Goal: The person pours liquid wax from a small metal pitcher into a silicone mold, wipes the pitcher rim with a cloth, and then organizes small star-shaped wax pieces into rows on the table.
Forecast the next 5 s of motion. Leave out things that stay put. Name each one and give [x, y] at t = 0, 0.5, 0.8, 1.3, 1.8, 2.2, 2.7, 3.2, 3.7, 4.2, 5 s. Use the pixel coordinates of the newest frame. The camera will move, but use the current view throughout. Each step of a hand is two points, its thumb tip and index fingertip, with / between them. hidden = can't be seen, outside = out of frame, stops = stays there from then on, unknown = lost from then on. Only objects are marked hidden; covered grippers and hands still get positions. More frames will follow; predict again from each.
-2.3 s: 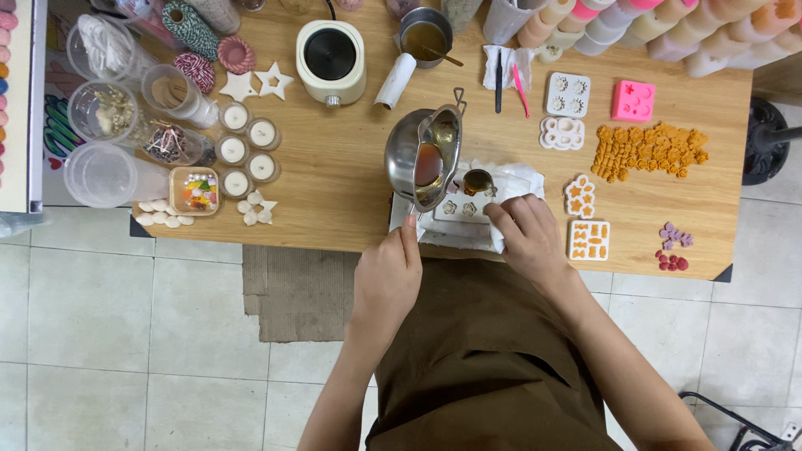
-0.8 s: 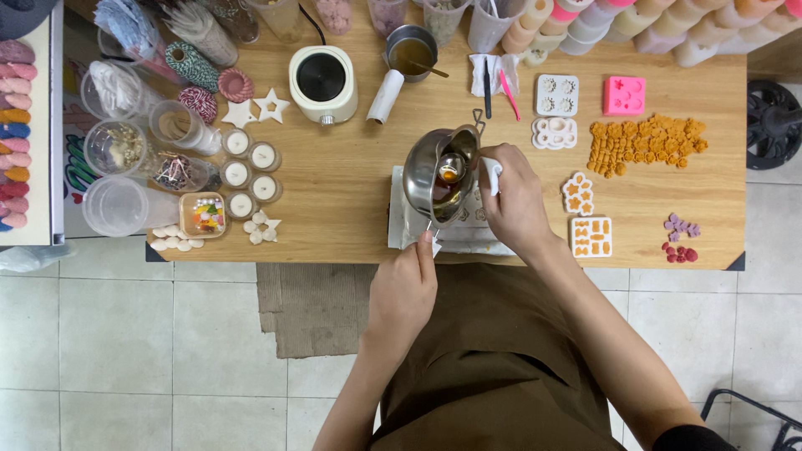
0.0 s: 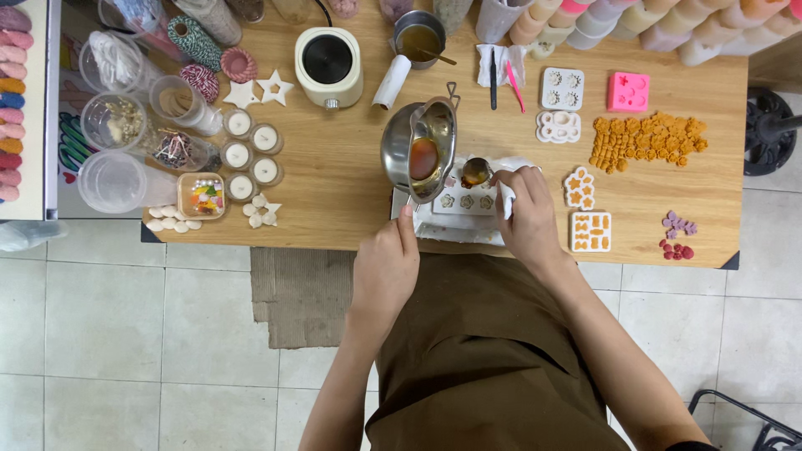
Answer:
steel melting pitcher with white handle: [419, 149] [415, 151] [415, 152] [426, 151] [468, 164] [475, 164] [460, 166] [421, 154] stops
small metal ladle spoon: [476, 172] [472, 171] [468, 173] [475, 160] [479, 152] [479, 170] [486, 172] [495, 177] stops
white wiping cloth: [506, 199] [491, 217] [484, 223] [535, 174] [505, 187] [523, 174] [540, 173] [537, 187] [527, 195] [518, 204] [505, 230]
left hand: [409, 209]/[408, 240] [406, 211]/[407, 241] [407, 211]/[406, 246] [416, 213]/[415, 241] [452, 229]/[449, 254] [459, 231]/[455, 253] [443, 229]/[440, 255] [410, 216]/[409, 251] stops
right hand: [500, 195]/[498, 178] [489, 205]/[482, 189] [487, 206]/[476, 195] [528, 164]/[519, 165] [502, 178]/[497, 158] [513, 168]/[510, 158] [530, 163]/[526, 166] [530, 179]/[528, 173] [521, 191]/[520, 177] [515, 198]/[510, 181] [512, 217]/[495, 203]

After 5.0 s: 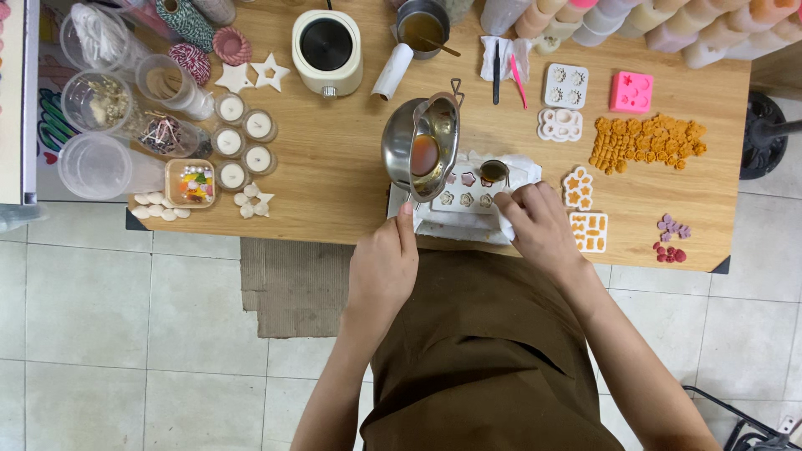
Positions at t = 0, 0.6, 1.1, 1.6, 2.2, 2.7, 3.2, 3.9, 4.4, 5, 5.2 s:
steel melting pitcher with white handle: [420, 145] [422, 143] [426, 145] [427, 142] [457, 156] [454, 155] [446, 153] [391, 137] [394, 136] [400, 139] [400, 139]
small metal ladle spoon: [494, 170] [496, 172] [497, 172] [504, 143] [472, 142] [464, 153] [461, 158] [455, 190] [453, 185] [452, 188] [449, 190]
white wiping cloth: [505, 225] [510, 237] [511, 236] [570, 180] [491, 182] [506, 160] [515, 159] [495, 200] [484, 212] [475, 234] [469, 241]
left hand: [408, 207]/[408, 241] [411, 205]/[409, 237] [414, 208]/[412, 240] [415, 206]/[413, 237] [440, 223]/[436, 254] [440, 223]/[435, 255] [430, 217]/[428, 245] [386, 199]/[388, 232] [388, 199]/[392, 230] [395, 202]/[399, 236] [395, 202]/[399, 236]
right hand: [513, 212]/[497, 198] [519, 219]/[499, 210] [519, 221]/[500, 211] [559, 165]/[552, 162] [498, 182]/[483, 154] [496, 154]/[492, 143] [502, 146]/[497, 146] [486, 194]/[482, 187] [477, 206]/[471, 188] [482, 221]/[461, 207] [474, 226]/[456, 214]

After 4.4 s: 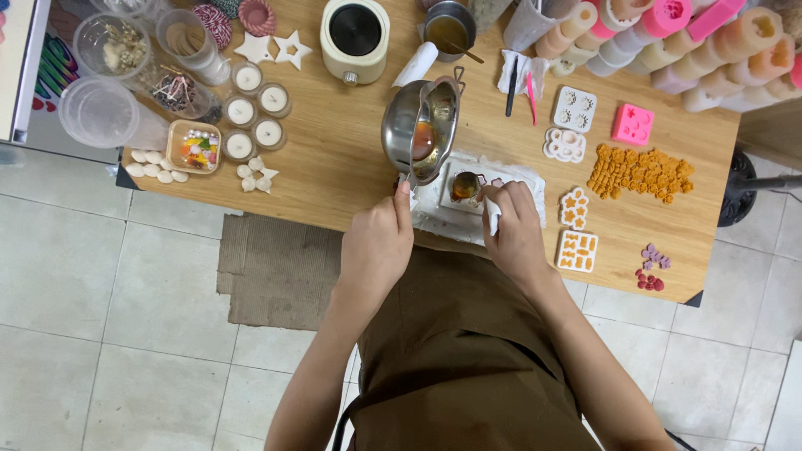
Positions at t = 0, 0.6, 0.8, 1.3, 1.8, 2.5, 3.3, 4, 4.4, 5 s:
steel melting pitcher with white handle: [420, 128] [426, 131] [426, 132] [426, 132] [428, 132] [443, 140] [460, 147] [460, 148] [439, 144] [429, 139]
small metal ladle spoon: [466, 185] [465, 188] [463, 190] [465, 191] [466, 192] [471, 146] [471, 143] [470, 147] [471, 167] [468, 187]
white wiping cloth: [493, 215] [481, 236] [476, 241] [478, 255] [479, 258] [519, 178] [504, 167] [508, 166] [523, 179] [489, 227]
left hand: [406, 188]/[402, 221] [413, 192]/[408, 228] [413, 192]/[408, 228] [414, 190]/[408, 226] [415, 191]/[408, 227] [430, 199]/[419, 238] [445, 207]/[431, 245] [446, 209]/[431, 248] [425, 195]/[416, 235] [417, 192]/[410, 230]
right hand: [485, 210]/[484, 191] [489, 224]/[472, 207] [481, 228]/[467, 214] [487, 237]/[467, 225] [487, 241]/[468, 231] [505, 165]/[501, 161] [498, 166]/[495, 146] [499, 160]/[495, 149] [511, 170]/[506, 169] [487, 221]/[482, 203]

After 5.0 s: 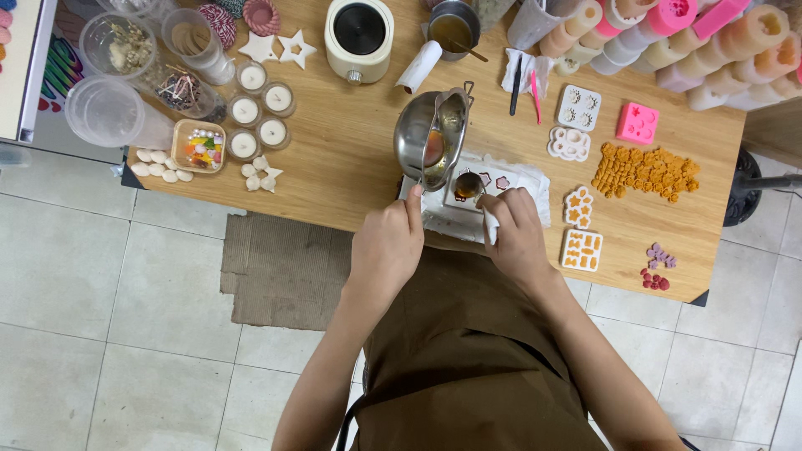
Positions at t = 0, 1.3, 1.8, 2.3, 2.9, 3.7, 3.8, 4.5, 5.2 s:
steel melting pitcher with white handle: [430, 138] [473, 151] [472, 151] [467, 152] [441, 140] [442, 143] [444, 144] [446, 145] [450, 148]
small metal ladle spoon: [469, 185] [482, 146] [478, 153] [478, 164] [490, 194] [488, 191] [488, 191] [497, 189] [510, 196]
white wiping cloth: [490, 225] [505, 178] [525, 159] [534, 167] [538, 203] [522, 214] [522, 214] [553, 204] [542, 226]
left hand: [418, 190]/[411, 229] [453, 212]/[440, 248] [452, 210]/[439, 248] [448, 209]/[433, 247] [425, 197]/[417, 232] [428, 198]/[417, 235] [428, 198]/[417, 235] [430, 199]/[418, 239] [435, 202]/[423, 240]
right hand: [488, 220]/[482, 201] [502, 175]/[499, 148] [514, 148]/[508, 148] [524, 155]/[518, 157] [527, 193]/[524, 193] [514, 206]/[513, 200] [514, 206]/[513, 200] [544, 193]/[535, 194] [535, 215]/[533, 207]

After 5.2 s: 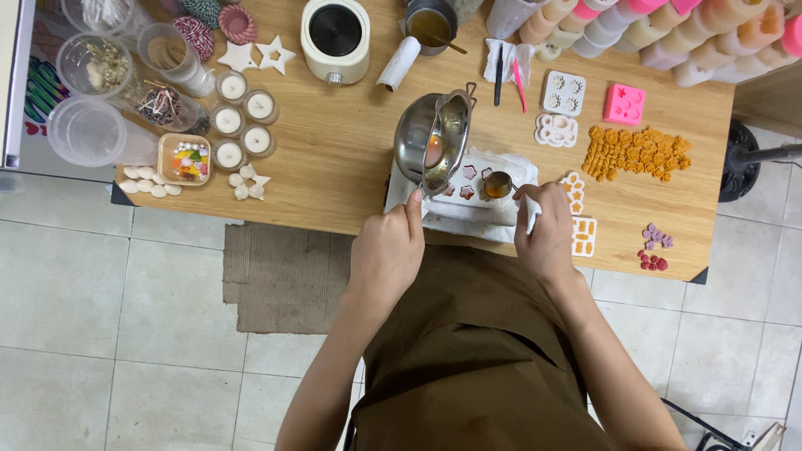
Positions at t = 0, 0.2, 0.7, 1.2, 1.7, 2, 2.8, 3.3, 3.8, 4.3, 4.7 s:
steel melting pitcher with white handle: [432, 140] [433, 140] [437, 142] [454, 148] [467, 156] [466, 157] [429, 141] stops
small metal ladle spoon: [497, 185] [497, 185] [496, 188] [486, 152] [484, 148] [477, 158] [502, 188] [497, 184] [498, 183] [498, 184] [506, 179]
white wiping cloth: [531, 213] [520, 224] [510, 238] [544, 175] [497, 181] [513, 168] [539, 209] [517, 219] [524, 217] [520, 221] [557, 202]
left hand: [420, 196]/[412, 235] [420, 196]/[413, 235] [424, 198]/[416, 235] [435, 206]/[427, 239] [446, 215]/[431, 254] [446, 216]/[432, 252] [411, 199]/[406, 234] stops
right hand: [524, 202]/[521, 195] [516, 212]/[515, 199] [512, 215]/[502, 209] [532, 166]/[524, 162] [494, 178]/[491, 154] [503, 158]/[499, 155] [531, 201]/[526, 196] [513, 212]/[511, 199] [518, 208]/[517, 199] [515, 213]/[514, 201] [548, 187]/[540, 186]

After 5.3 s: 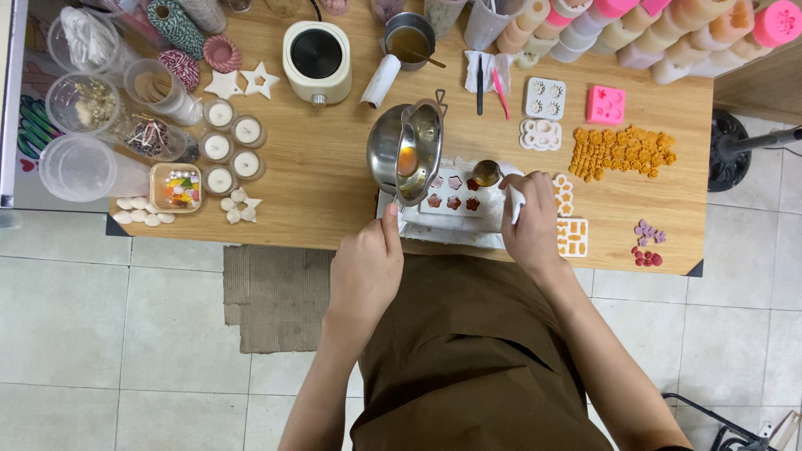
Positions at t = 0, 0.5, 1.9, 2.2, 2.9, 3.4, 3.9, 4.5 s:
steel melting pitcher with white handle: [405, 150] [407, 152] [401, 143] [393, 141] [358, 141] [356, 127] [348, 106] [289, 60]
small metal ladle spoon: [486, 173] [482, 174] [409, 127] stops
white wiping cloth: [515, 203] [496, 223] [462, 131] [445, 144] [566, 194] hidden hidden hidden
left hand: [393, 209]/[390, 247] [395, 209]/[393, 247] [368, 200]/[393, 243] [362, 200]/[390, 239] [339, 204]/[371, 238] [336, 191]/[369, 227] [332, 178]/[365, 217] [275, 120]/[308, 152]
right hand: [509, 192]/[507, 186] [500, 210]/[491, 195] [451, 131]/[463, 89] [433, 148]/[454, 96] [572, 184]/[566, 181] [548, 253]/[548, 273] [520, 262]/[535, 254] [533, 220]/[543, 211]

